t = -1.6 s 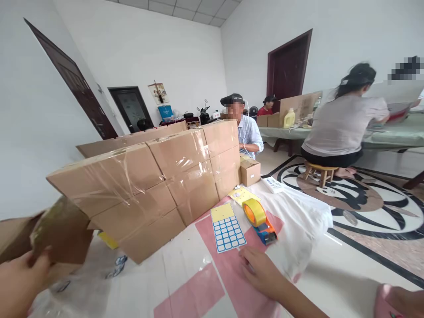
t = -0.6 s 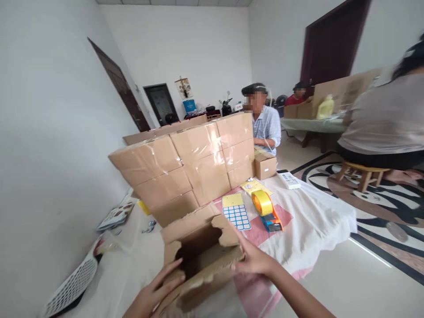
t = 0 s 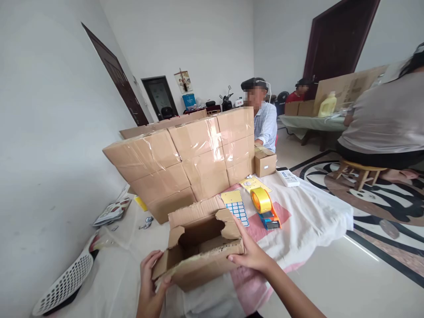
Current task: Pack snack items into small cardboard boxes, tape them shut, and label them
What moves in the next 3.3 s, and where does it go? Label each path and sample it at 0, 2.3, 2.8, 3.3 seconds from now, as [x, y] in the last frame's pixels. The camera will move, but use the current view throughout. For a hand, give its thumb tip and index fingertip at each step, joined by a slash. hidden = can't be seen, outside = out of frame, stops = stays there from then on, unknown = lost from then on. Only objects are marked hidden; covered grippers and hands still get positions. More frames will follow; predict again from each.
small brown cardboard box: [199, 247] [212, 235] [210, 235] [209, 233]
left hand: [167, 270]/[158, 254] [180, 265]/[185, 257] [181, 265]/[186, 259] [176, 269]/[179, 251]

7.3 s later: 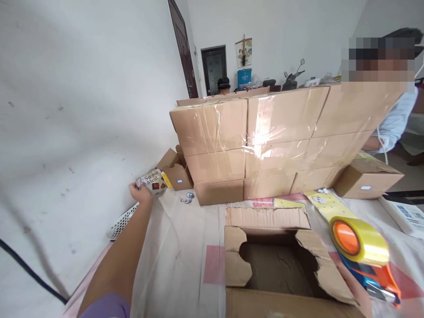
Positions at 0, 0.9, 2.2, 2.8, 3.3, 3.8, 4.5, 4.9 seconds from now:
small brown cardboard box: hidden [279, 265] [280, 267] [276, 266] [274, 258] [274, 275] [287, 275] [284, 274]
white and brown snack bag: [152, 182] [151, 187] [152, 190] [153, 190] [129, 198] [266, 235] [277, 266] [277, 266]
left hand: [142, 179]/[138, 181] [138, 187]/[135, 189] [142, 192]/[137, 192] [142, 190]/[138, 191] [110, 227]/[90, 227] [226, 224]/[222, 216] [231, 246]/[232, 236] [229, 245]/[220, 216]

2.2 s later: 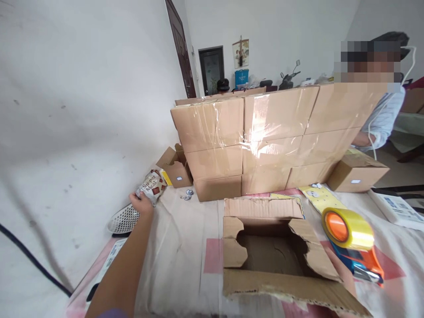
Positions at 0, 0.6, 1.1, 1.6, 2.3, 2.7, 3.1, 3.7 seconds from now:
small brown cardboard box: [275, 254] [271, 253] [269, 245] [269, 260] [281, 257] [277, 256] [281, 269] [275, 262]
white and brown snack bag: [152, 186] [153, 186] [132, 189] [258, 219] [271, 251] [271, 251] [271, 251] hidden
left hand: [141, 189]/[137, 189] [142, 187]/[138, 188] [114, 217]/[95, 217] [224, 212]/[221, 205] [229, 232]/[230, 224] [227, 234]/[218, 208] [231, 238]/[234, 228] unknown
right hand: [311, 257]/[314, 257] [309, 260]/[308, 254] [315, 257]/[310, 258] [316, 260]/[310, 261] [318, 260]/[313, 262] [323, 241]/[309, 218] [321, 251]/[307, 230] [318, 263]/[326, 229]

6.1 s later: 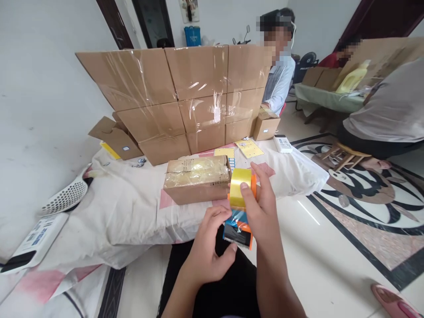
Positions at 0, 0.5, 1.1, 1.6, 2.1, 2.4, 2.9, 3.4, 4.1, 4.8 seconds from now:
orange and blue tape dispenser with yellow tape: [241, 207] [238, 213] [236, 218] [233, 218] [227, 212] [227, 209] [223, 208] [221, 208] [227, 205] [241, 203]
left hand: [232, 242]/[232, 214] [235, 248]/[242, 229] [227, 250]/[236, 251] [226, 243]/[231, 249] [223, 227]/[229, 234] [222, 227]/[230, 225] [216, 227]/[223, 224] [214, 223]/[217, 228] [222, 227]/[221, 224] [234, 263]/[231, 254]
right hand: [245, 182]/[251, 163] [244, 188]/[246, 168] [242, 192]/[242, 171] [238, 191]/[239, 172] [235, 193]/[228, 174] [236, 192]/[228, 172] [231, 194]/[223, 177] [232, 196]/[221, 177] [229, 191]/[231, 175] [243, 184]/[245, 174]

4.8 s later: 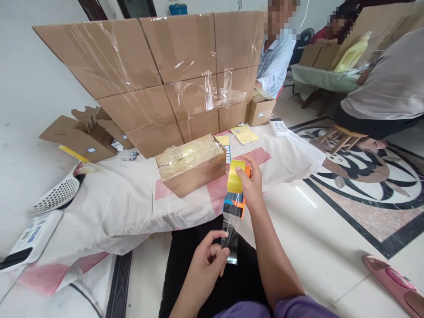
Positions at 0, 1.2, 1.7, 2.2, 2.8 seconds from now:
orange and blue tape dispenser with yellow tape: [236, 187] [228, 186] [227, 188] [240, 220] [240, 144]
strip of clear tape: [230, 243] [224, 234] [222, 233] [208, 231] [189, 227]
left hand: [230, 243]/[227, 236] [227, 234]/[223, 227] [220, 234]/[224, 236] [195, 229]/[198, 231] [186, 219]/[191, 223]
right hand: [236, 167]/[239, 157] [226, 174]/[238, 167] [229, 174]/[225, 177] [248, 188]/[240, 218] [237, 124]/[236, 133]

